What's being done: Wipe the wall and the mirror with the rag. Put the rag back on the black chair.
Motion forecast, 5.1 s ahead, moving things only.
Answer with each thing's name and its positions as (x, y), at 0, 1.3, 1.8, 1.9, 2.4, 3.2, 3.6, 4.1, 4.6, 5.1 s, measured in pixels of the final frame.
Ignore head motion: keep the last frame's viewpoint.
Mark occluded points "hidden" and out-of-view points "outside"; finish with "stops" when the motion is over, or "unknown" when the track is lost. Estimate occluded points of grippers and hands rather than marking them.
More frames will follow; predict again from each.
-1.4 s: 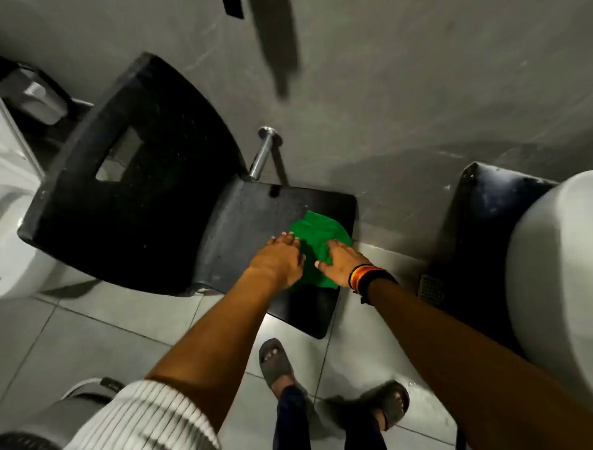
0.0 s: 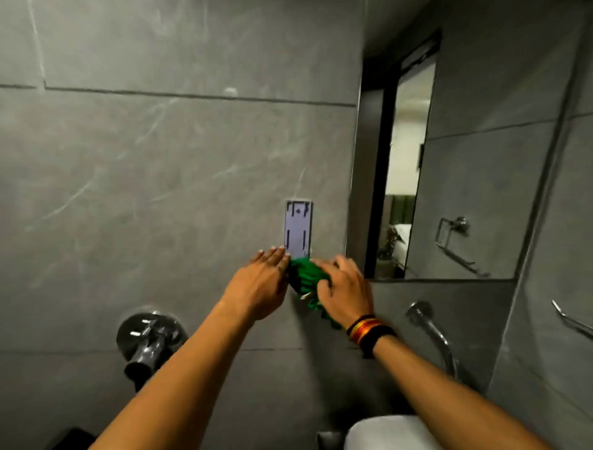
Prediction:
green rag: (309, 281) hidden hidden hidden (385, 109) (501, 220) (406, 244) (287, 342) outside outside

